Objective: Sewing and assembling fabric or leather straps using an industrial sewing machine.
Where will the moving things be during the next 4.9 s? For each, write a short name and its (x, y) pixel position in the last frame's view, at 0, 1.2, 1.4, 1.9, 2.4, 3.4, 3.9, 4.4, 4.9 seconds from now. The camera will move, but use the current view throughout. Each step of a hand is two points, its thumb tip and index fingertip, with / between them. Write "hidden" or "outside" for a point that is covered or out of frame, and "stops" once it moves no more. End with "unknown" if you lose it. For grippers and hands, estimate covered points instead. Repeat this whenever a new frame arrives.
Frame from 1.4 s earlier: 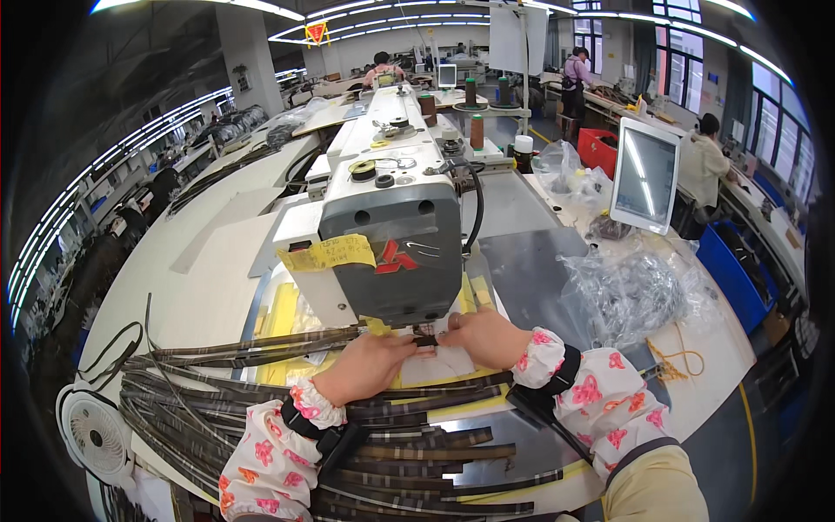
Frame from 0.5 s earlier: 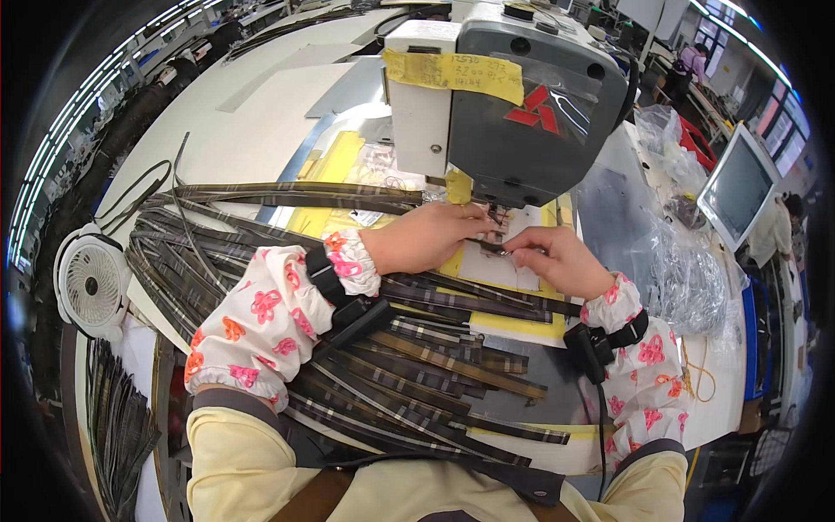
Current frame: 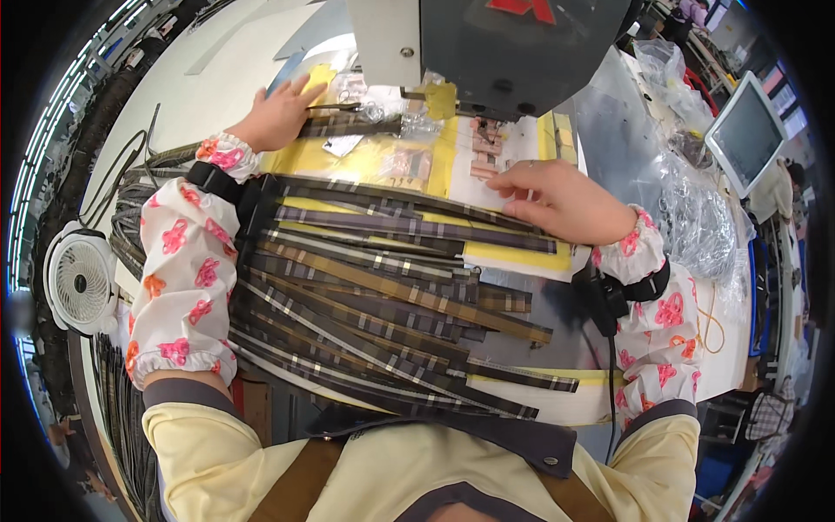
dark plaid fabric strap: (317, 127) (260, 133) stops
dark plaid fabric strap: hidden (436, 246) (480, 203) (532, 191) (537, 193) (495, 189) (374, 160) stops
silver metal snap hook: hidden hidden hidden hidden hidden (557, 193) (555, 198) (567, 198) (572, 208)
left hand: (304, 115)/(318, 87) (404, 210)/(393, 201) (469, 184)/(447, 180) (504, 195)/(494, 189) (502, 195)/(489, 189) (471, 179)/(466, 165) (230, 211)/(209, 214) (177, 202)/(185, 213) (289, 233)/(281, 229)
right hand: (512, 208)/(500, 188) (521, 310)/(517, 296) (545, 245)/(538, 240) (676, 216)/(674, 211) (672, 188)/(671, 187) (541, 212)/(543, 200) (548, 216)/(550, 203) (558, 212)/(560, 198) (551, 234)/(553, 198)

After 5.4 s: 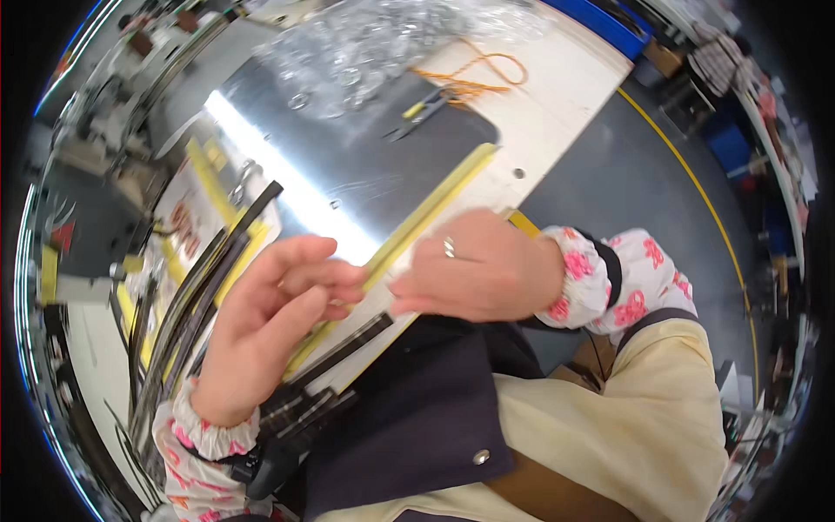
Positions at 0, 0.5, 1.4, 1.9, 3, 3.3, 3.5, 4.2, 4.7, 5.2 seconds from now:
dark plaid fabric strap: (189, 287) (189, 287) (239, 229) (185, 313) (186, 344) (178, 349) (163, 369) (171, 335) (169, 333) (166, 325)
silver metal snap hook: (244, 179) (244, 179) (244, 179) (258, 169) (215, 210) (203, 240) (187, 271) (219, 199) (215, 198) (217, 191)
left hand: (315, 294)/(327, 239) (205, 318)/(215, 305) (204, 273)/(202, 260) (219, 250)/(216, 246) (193, 255)/(189, 235) (199, 255)/(188, 223) (182, 282)/(198, 246) (185, 257)/(185, 234) (186, 274)/(195, 251) (186, 267)/(192, 235)
right hand: (404, 303)/(409, 286) (481, 155)/(486, 153) (567, 39)/(557, 29) (269, 160)/(261, 157) (209, 223)/(210, 212) (205, 235)/(206, 221) (190, 261)/(195, 252) (218, 213)/(215, 201) stops

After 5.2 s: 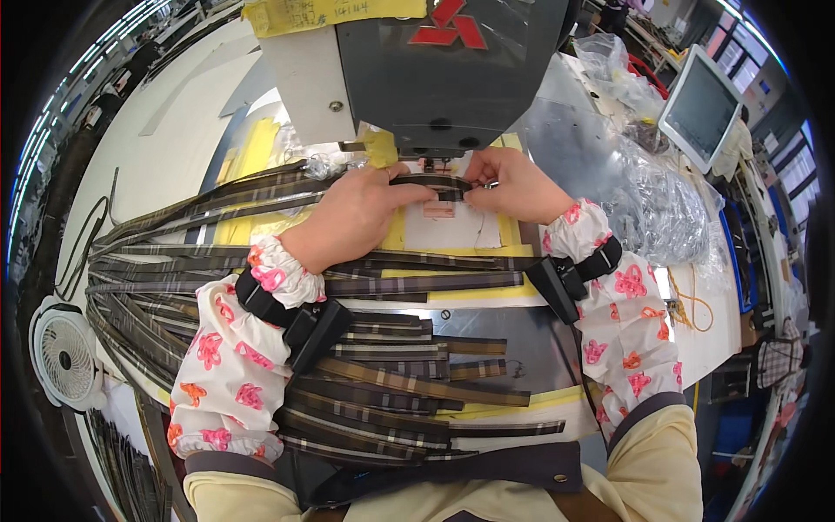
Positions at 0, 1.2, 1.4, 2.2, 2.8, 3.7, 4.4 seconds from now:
dark plaid fabric strap: (261, 207) (273, 218) (244, 231) (252, 216) (262, 210) (256, 209) (264, 204)
silver metal snap hook: (483, 185) (471, 196) (461, 197) (453, 198) (452, 198) (427, 186) (413, 180)
left hand: (386, 206)/(429, 192) (441, 205)/(461, 188) (411, 202)/(437, 195) (413, 199)/(438, 193) (407, 201)/(428, 188) (375, 214)/(397, 200) (365, 210)/(395, 195)
right hand: (471, 200)/(472, 187) (470, 206)/(465, 189) (471, 206)/(458, 185) (478, 207)/(456, 192) (484, 209)/(458, 197) (447, 213)/(439, 206) (438, 210)/(429, 205)

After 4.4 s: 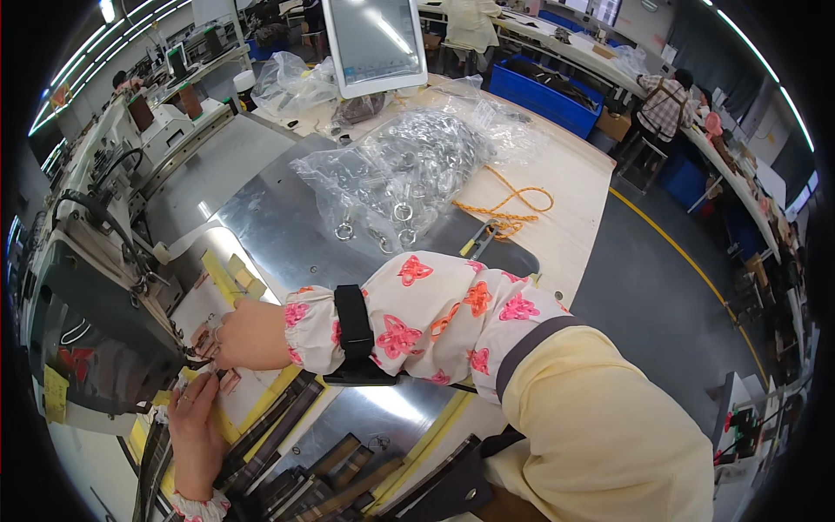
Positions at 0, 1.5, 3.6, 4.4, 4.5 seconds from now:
dark plaid fabric strap: (159, 463) (147, 470) (150, 461) (154, 485) (154, 481)
silver metal snap hook: (213, 358) (232, 352) (234, 338) (237, 358) (241, 351)
left hand: (208, 409)/(213, 381) (211, 403)/(215, 372) (211, 396)/(215, 364) (218, 406)/(221, 380) (220, 405)/(225, 380)
right hand: (246, 361)/(240, 362) (258, 342)/(242, 345) (269, 329)/(239, 338) (265, 342)/(249, 349) (269, 341)/(251, 348)

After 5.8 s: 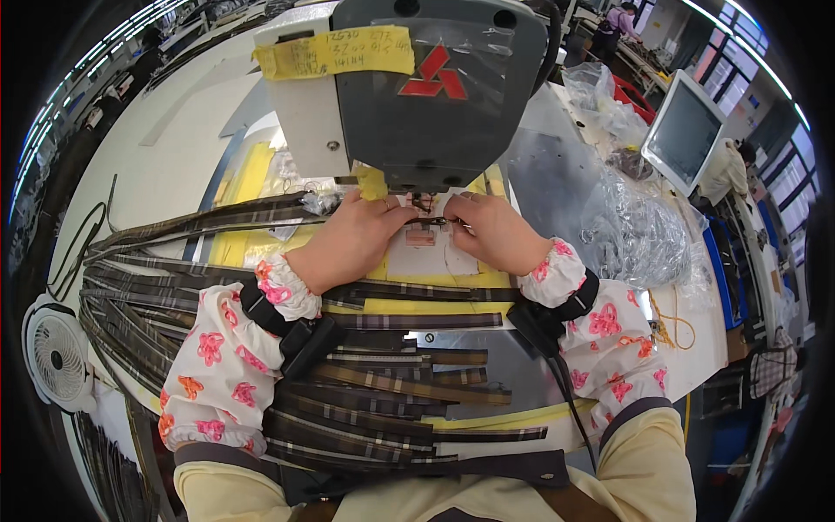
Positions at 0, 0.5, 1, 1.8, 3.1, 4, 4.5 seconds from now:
dark plaid fabric strap: (235, 228) (239, 235) (240, 231) (243, 227) (217, 224) (223, 219) (235, 212)
silver metal snap hook: (444, 222) (439, 224) (437, 222) (439, 222) (429, 219) (419, 217) (433, 214)
left hand: (388, 230)/(414, 212) (391, 231)/(414, 218) (388, 230)/(412, 225) (378, 242)/(407, 230) (376, 233)/(398, 218) (373, 232)/(390, 226) (387, 229)/(406, 218)
right hand: (456, 228)/(452, 218) (456, 228)/(446, 222) (454, 230)/(445, 229) (460, 233)/(440, 228) (450, 233)/(434, 221) (440, 233)/(430, 225) (464, 232)/(438, 219)

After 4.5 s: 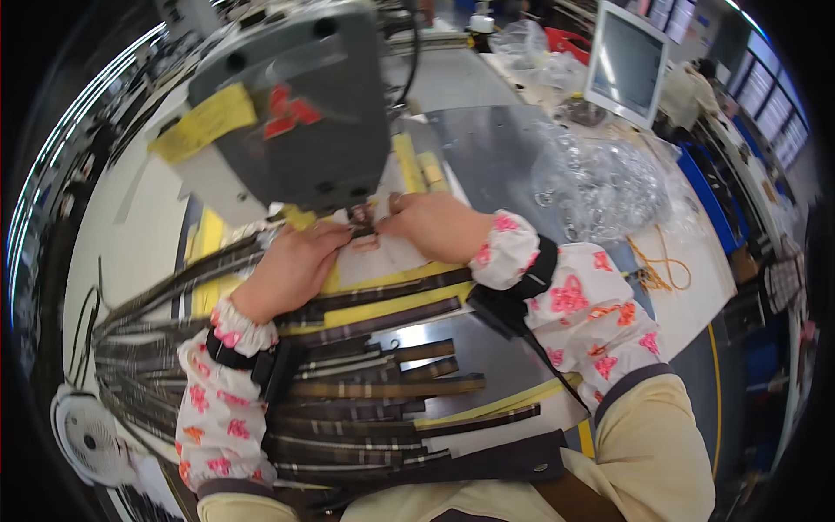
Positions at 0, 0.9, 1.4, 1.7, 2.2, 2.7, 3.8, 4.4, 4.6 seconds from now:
dark plaid fabric strap: (196, 278) (193, 289) (192, 289) (178, 301) (172, 304) (174, 303) (165, 306) (188, 293) (188, 293)
dark plaid fabric strap: hidden hidden hidden hidden hidden hidden (263, 327) (235, 319) (226, 321)
silver metal snap hook: (377, 226) (375, 223) (375, 226) (373, 235) (374, 235) (384, 235) (298, 239) (292, 246) (292, 246)
silver metal snap hook: hidden hidden hidden hidden hidden hidden (534, 239) (543, 192) (544, 187)
left hand: (333, 254)/(348, 239) (327, 259)/(341, 240) (325, 257)/(339, 239) (326, 265)/(342, 248) (328, 261)/(340, 251) (332, 262)/(347, 249) (254, 272)/(256, 244) (373, 279)/(366, 280) (378, 274)/(370, 275)
right hand: (411, 234)/(383, 229) (414, 233)/(383, 223) (412, 234)/(383, 226) (405, 244)/(379, 239) (405, 244)/(378, 238) (401, 239)/(386, 232) outside (523, 216)/(522, 211) (556, 187)/(551, 183)

